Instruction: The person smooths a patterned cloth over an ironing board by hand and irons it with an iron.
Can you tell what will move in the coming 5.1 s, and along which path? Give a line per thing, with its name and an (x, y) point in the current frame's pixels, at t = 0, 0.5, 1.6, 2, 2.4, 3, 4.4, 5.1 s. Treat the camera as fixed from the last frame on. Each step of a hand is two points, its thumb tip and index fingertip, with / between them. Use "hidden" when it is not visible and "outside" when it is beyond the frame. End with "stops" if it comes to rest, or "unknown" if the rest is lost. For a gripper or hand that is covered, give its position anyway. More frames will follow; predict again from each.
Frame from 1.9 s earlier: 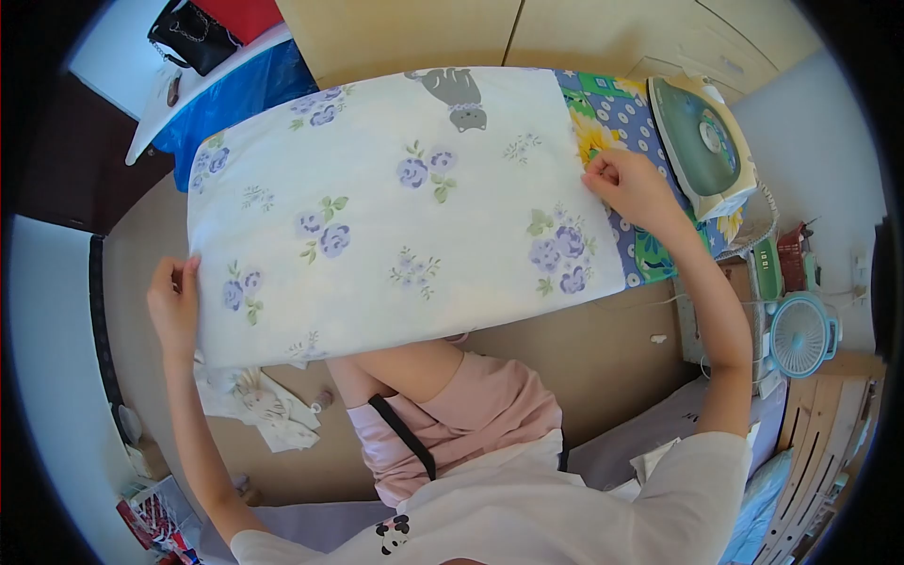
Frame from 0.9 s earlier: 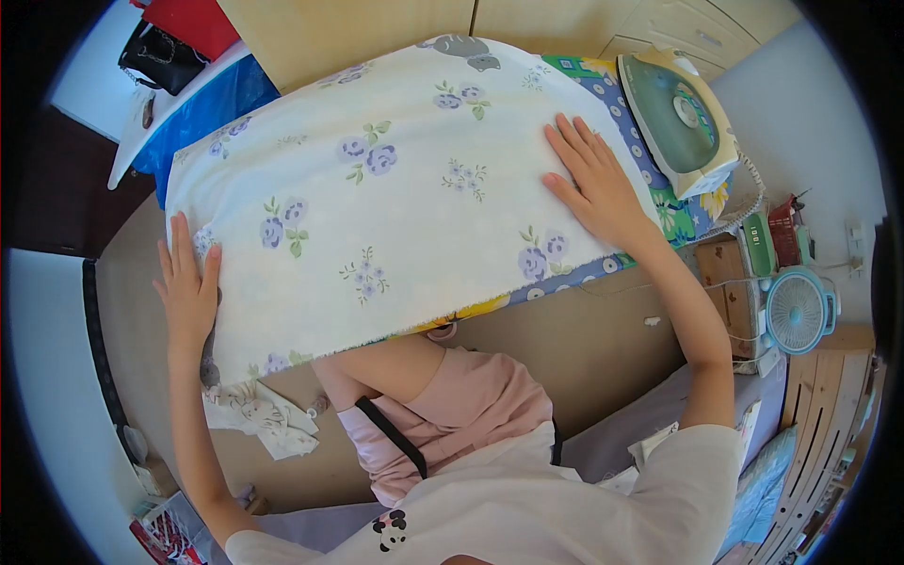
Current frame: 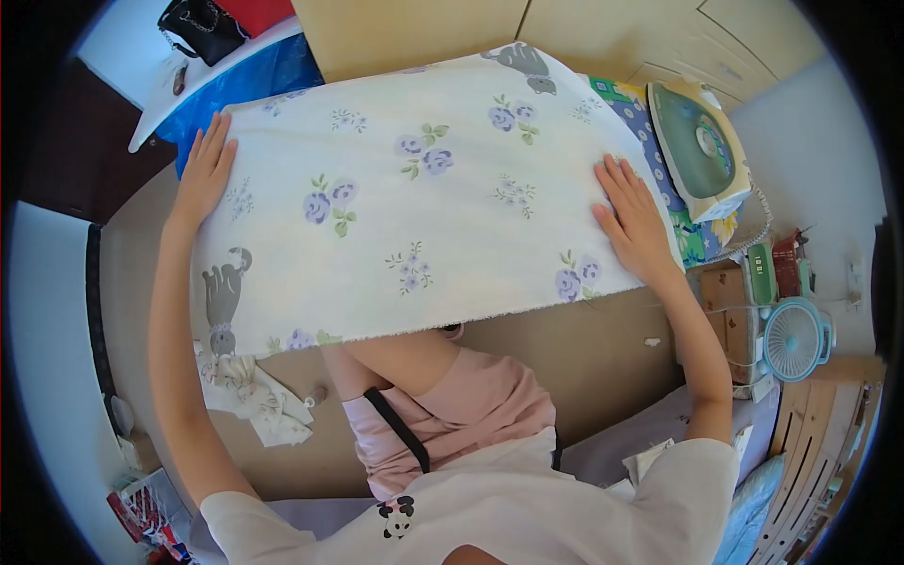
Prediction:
white floral cloth with grey cats: (424, 198) (418, 201) (435, 204) (438, 197) (445, 202) hidden (438, 201) (443, 197)
green and cream iron: (699, 145) (699, 145) (699, 145) (699, 145) (700, 149) (702, 170) (695, 207) (719, 188)
left hand: (230, 145)/(226, 116) (284, 176)/(279, 125) (303, 199)/(299, 136) (302, 198)/(300, 137) (353, 244)/(368, 179) unknown
right hand: (599, 209)/(600, 169) (609, 219)/(624, 174) (603, 79)/(600, 76) (641, 52)/(642, 42) (704, 125)/(716, 106) (695, 115)/(708, 101) (720, 202)/(723, 169) (725, 163)/(737, 163)

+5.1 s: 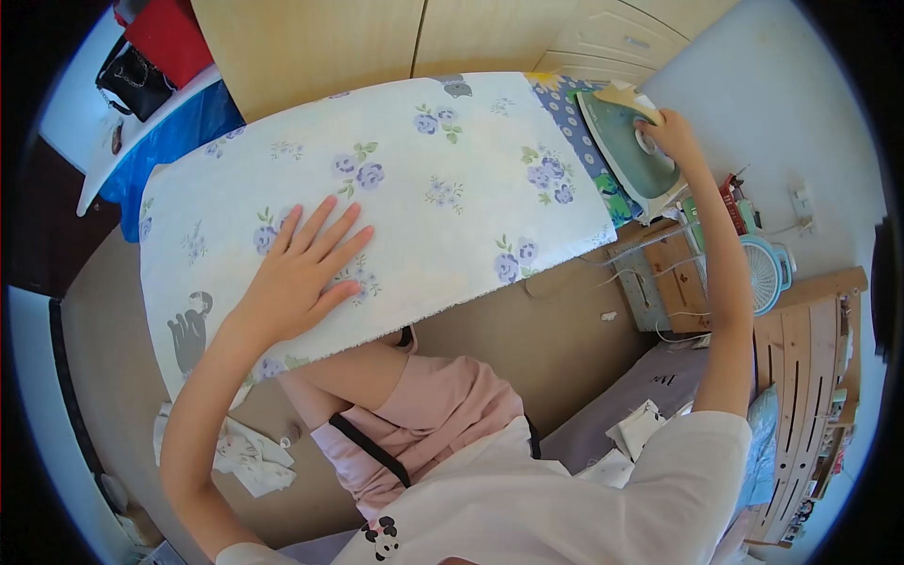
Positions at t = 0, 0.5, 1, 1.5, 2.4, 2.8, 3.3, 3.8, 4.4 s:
white floral cloth with grey cats: (364, 209) (360, 199) (350, 179) (330, 199) (317, 213) stops
green and cream iron: (633, 145) (640, 141) (648, 140) (521, 144) (387, 218) (384, 212) (380, 211) stops
left hand: (347, 290)/(367, 232) (358, 231)/(374, 189) (359, 269)/(373, 213) (308, 366)/(270, 283) (266, 344)/(266, 292) (391, 376)/(388, 378) (343, 339)/(352, 320) (358, 310)/(353, 295) (390, 319)/(372, 300)
right hand: (636, 121)/(649, 120) (648, 120)/(660, 121) (646, 114)/(657, 120) (524, 97)/(537, 34) (376, 199)/(374, 148) (372, 201)/(380, 155) stops

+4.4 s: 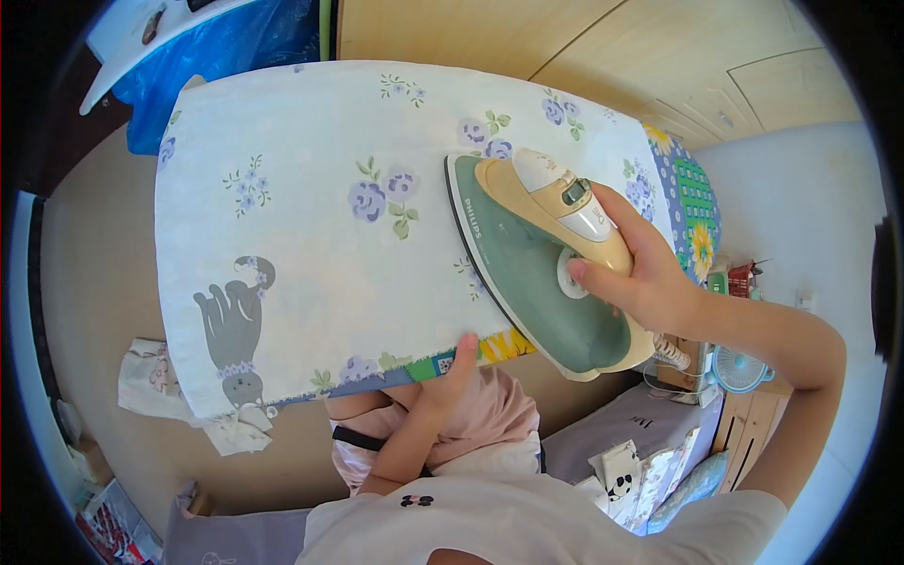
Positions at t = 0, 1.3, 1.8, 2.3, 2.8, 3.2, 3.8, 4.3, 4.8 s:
green and cream iron: (552, 260) (551, 262) (550, 264) (539, 275) (530, 290) (528, 293) (521, 294) stops
left hand: (469, 341)/(459, 321) (466, 336)/(460, 312) (462, 337)/(458, 311) (467, 339)/(459, 314) (452, 337)/(454, 307) (449, 335)/(453, 301) (437, 350)/(443, 312) (440, 357)/(439, 315) (449, 353)/(452, 314)
right hand: (575, 270)/(570, 197) (578, 281)/(567, 193) (581, 286)/(566, 195) (581, 300)/(555, 199) (584, 324)/(534, 226) (584, 330)/(531, 233) (588, 333)/(530, 239) (582, 331)/(529, 234) (582, 328)/(531, 232)

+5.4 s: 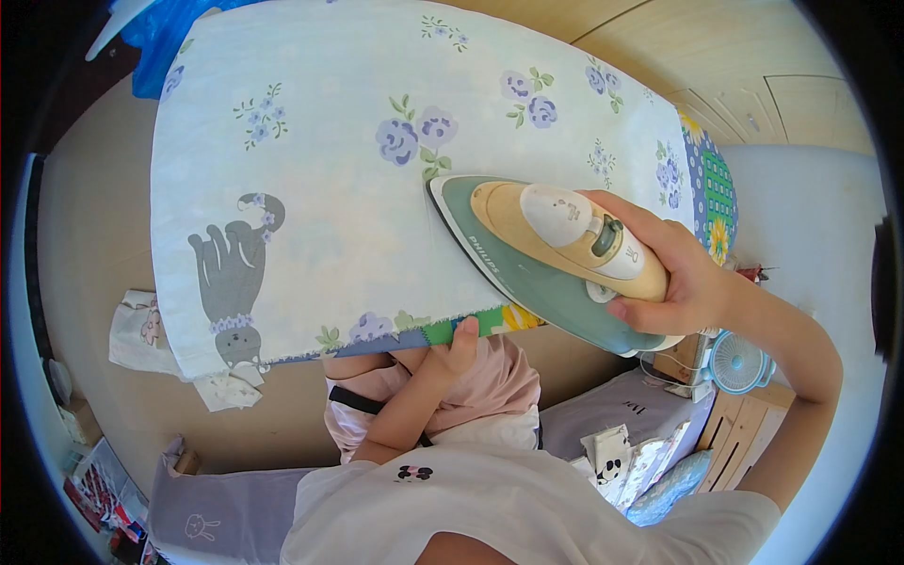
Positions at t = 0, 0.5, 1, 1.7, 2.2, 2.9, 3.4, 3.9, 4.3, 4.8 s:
green and cream iron: (560, 257) (561, 258) (570, 261) (562, 262) (567, 266) (685, 246) (725, 245) (747, 193) (639, 222) (654, 215)
left hand: (464, 326)/(466, 282) (477, 303)/(471, 292) (480, 308)/(468, 278) (473, 303)/(458, 296) (470, 300)/(455, 281) (449, 293)/(448, 267) (461, 295)/(446, 260) (464, 295)/(437, 260) (458, 290)/(439, 258) (460, 296)/(445, 254)

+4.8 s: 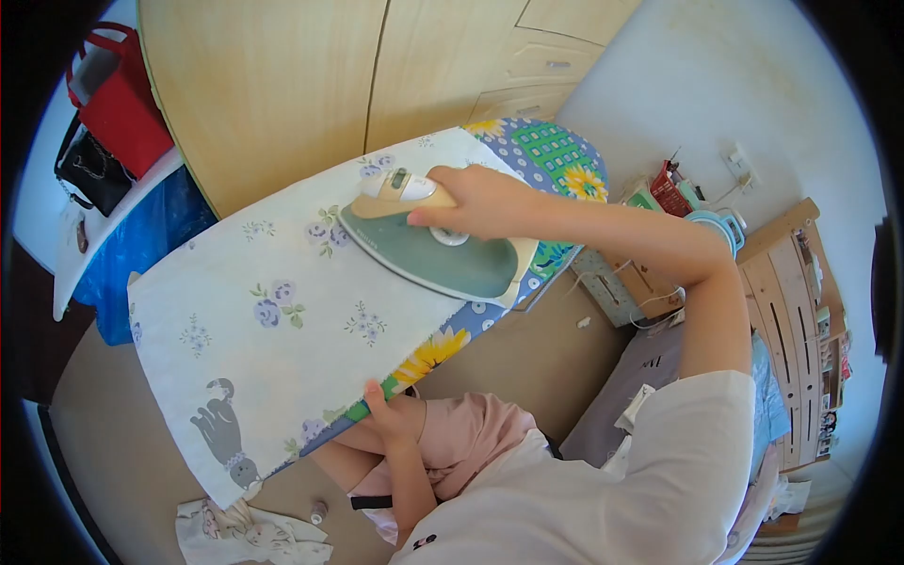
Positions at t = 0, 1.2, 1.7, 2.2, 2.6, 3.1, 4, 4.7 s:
green and cream iron: (438, 237) (556, 174) (561, 178) (542, 193) (540, 192) (539, 192) (535, 196) (540, 180)
left hand: (364, 382)/(354, 361) (364, 383)/(351, 368) (369, 388)/(357, 368) (364, 382)/(338, 371) (371, 382)/(349, 368) (366, 387)/(344, 372) (375, 384)/(362, 363) (373, 379)/(363, 361)
right hand: (410, 222)/(432, 196) (547, 145)/(555, 148) (556, 149)/(556, 141) (537, 174)/(537, 161) (536, 173)/(537, 159) (535, 172)/(538, 164) (537, 175)/(534, 163) (535, 142)/(545, 155)

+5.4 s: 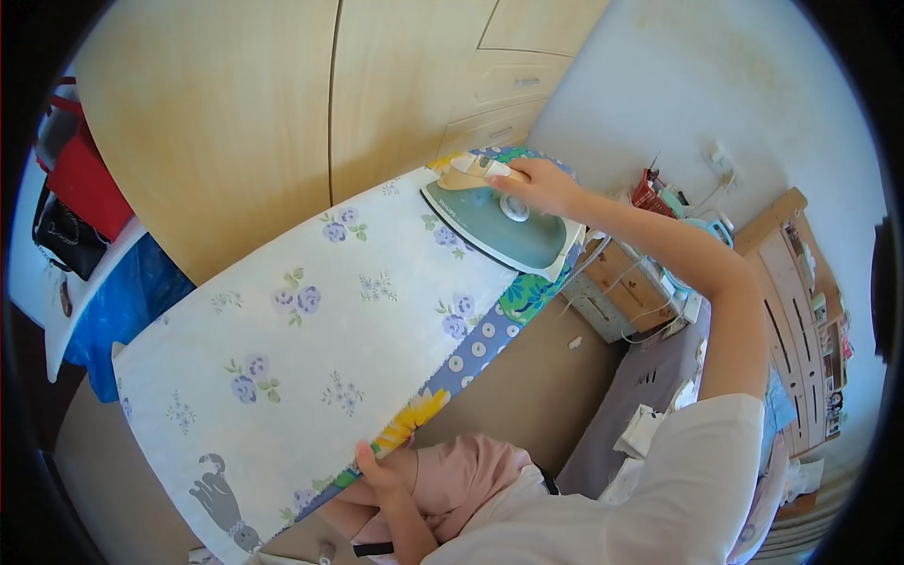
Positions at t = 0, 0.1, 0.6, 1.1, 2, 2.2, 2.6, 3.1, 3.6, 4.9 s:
green and cream iron: (504, 216) (505, 215) (493, 240) (495, 218) (497, 212) (497, 216) (499, 209) (516, 196) (508, 236) (466, 267)
left hand: (355, 444)/(344, 422) (357, 443)/(349, 419) (359, 443)/(354, 417) (359, 443)/(345, 423) (364, 443)/(362, 418) (364, 441)/(365, 416) (363, 444)/(365, 416) (353, 440)/(344, 419) (358, 439)/(343, 415) (366, 443)/(367, 420)
right hand: (491, 183)/(506, 188) (490, 180)/(507, 185) (497, 226)/(494, 206) (485, 195)/(497, 186) (492, 186)/(502, 175) (497, 186)/(506, 174) (492, 184)/(505, 174) (503, 157)/(522, 168) (498, 198)/(514, 192) (455, 236)/(479, 242)

